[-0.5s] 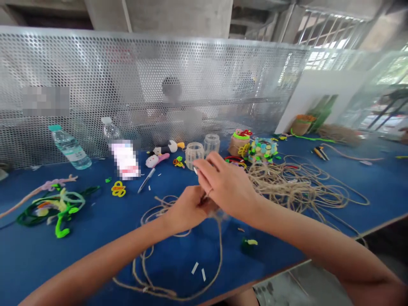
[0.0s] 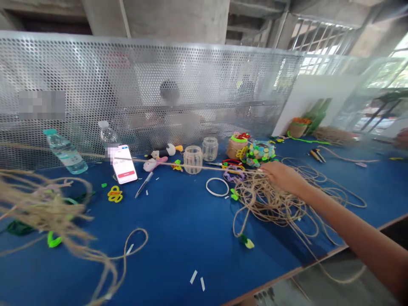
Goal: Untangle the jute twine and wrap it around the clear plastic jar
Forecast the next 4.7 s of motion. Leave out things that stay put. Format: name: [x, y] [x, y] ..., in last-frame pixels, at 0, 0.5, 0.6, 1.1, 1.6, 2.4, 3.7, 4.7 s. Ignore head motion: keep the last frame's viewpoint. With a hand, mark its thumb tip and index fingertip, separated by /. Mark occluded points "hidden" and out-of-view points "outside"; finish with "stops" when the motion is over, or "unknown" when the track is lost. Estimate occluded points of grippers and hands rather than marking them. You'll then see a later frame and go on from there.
jute twine: [268, 197] [257, 204] [239, 214] [185, 206] [198, 217] [187, 223] [167, 220] [204, 216]
right hand: [263, 171]/[260, 173] [215, 140]/[216, 138] [199, 138]/[197, 132] [209, 183]/[203, 192] [210, 186]/[203, 182] [193, 214]/[190, 203] [205, 195]/[205, 197] [241, 174]/[236, 177]

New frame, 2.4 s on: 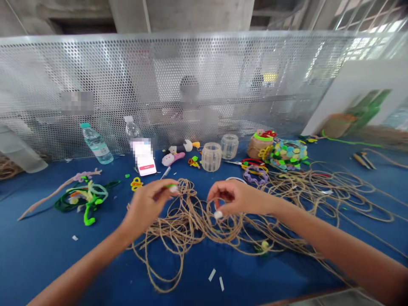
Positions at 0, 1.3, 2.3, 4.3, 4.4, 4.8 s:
jute twine: [210, 221] [190, 216] [226, 216] [208, 220] [208, 221] [183, 226]
purple pipe cleaner: [255, 178] [255, 178] [255, 178] [256, 176] [254, 176] [243, 188]
left hand: [171, 189]/[176, 185] [157, 175]/[154, 174] [168, 212]/[170, 178] [167, 196]/[174, 177] [167, 196]/[174, 177] [237, 197]/[238, 198]
right hand: [217, 213]/[213, 201] [227, 195]/[226, 196] [271, 175]/[264, 179] [269, 169]/[264, 168] [266, 170]/[262, 169] [273, 175]/[268, 177]

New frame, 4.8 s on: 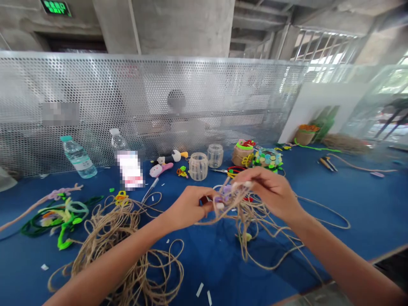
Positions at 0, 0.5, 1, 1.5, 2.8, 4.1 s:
purple pipe cleaner: [224, 196] [181, 163] [182, 180] [147, 202] [188, 194] [162, 213]
left hand: [218, 204]/[219, 205] [177, 172]/[177, 169] [167, 188]/[173, 181] [123, 209]/[127, 204] [121, 179]/[120, 179] [151, 222]/[136, 244]
right hand: [246, 182]/[242, 183] [279, 187]/[271, 170] [205, 183]/[207, 194] [252, 168]/[254, 174] [198, 182]/[202, 189] [196, 178]/[205, 188]

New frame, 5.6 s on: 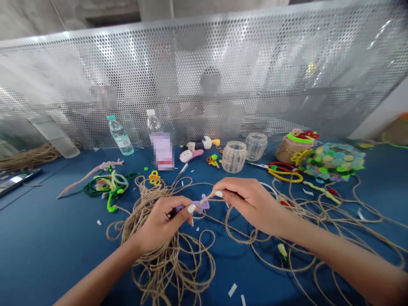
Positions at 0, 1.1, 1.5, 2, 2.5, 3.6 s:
jute twine: [194, 242] [191, 243] [197, 238] [198, 241] [199, 246] [210, 250]
purple pipe cleaner: [198, 205] [189, 195] [186, 198] [148, 172] [173, 184] [196, 185]
left hand: [193, 207]/[194, 220] [182, 198]/[184, 204] [175, 200]/[176, 209] [132, 166]/[131, 171] [151, 169]/[155, 177] [200, 183]/[158, 129]
right hand: [219, 192]/[214, 200] [226, 201]/[209, 205] [249, 176]/[245, 181] unknown

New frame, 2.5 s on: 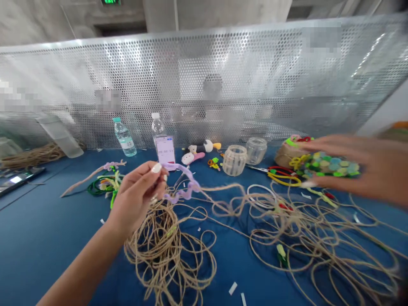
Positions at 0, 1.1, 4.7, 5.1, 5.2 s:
jute twine: [204, 238] [214, 242] hidden [214, 237] [214, 237]
purple pipe cleaner: [180, 182] [201, 183] [154, 197] [191, 200] [199, 200]
left hand: [160, 167]/[164, 176] [205, 182]/[167, 132] [156, 193]/[157, 195] [186, 200]/[183, 195] [193, 201]/[190, 195]
right hand: [300, 181]/[288, 153] [232, 191]/[231, 202] unknown

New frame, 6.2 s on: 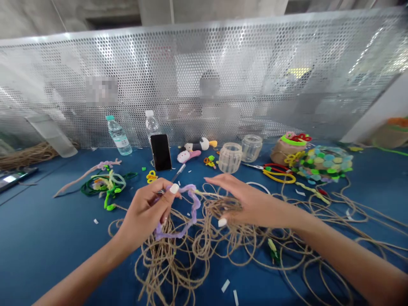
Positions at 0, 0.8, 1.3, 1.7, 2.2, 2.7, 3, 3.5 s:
jute twine: [210, 238] [213, 249] [213, 244] [217, 248] [221, 242] [229, 231] [231, 230] [220, 240]
purple pipe cleaner: [180, 212] [193, 222] [181, 222] [192, 227] [194, 221] [198, 219] [190, 223] [215, 263]
left hand: [178, 189]/[178, 201] [191, 200]/[188, 214] [224, 272]/[209, 209] [191, 241]/[198, 228] [189, 250]/[190, 243] [179, 279]/[183, 252] [156, 267]/[170, 240] [214, 214]/[214, 223]
right hand: [218, 221]/[203, 186] [209, 211]/[214, 216] [206, 202]/[209, 206] [205, 214]/[207, 217] [219, 197]/[234, 211] [232, 191]/[240, 199] [231, 193]/[237, 202] [222, 209]/[219, 203]

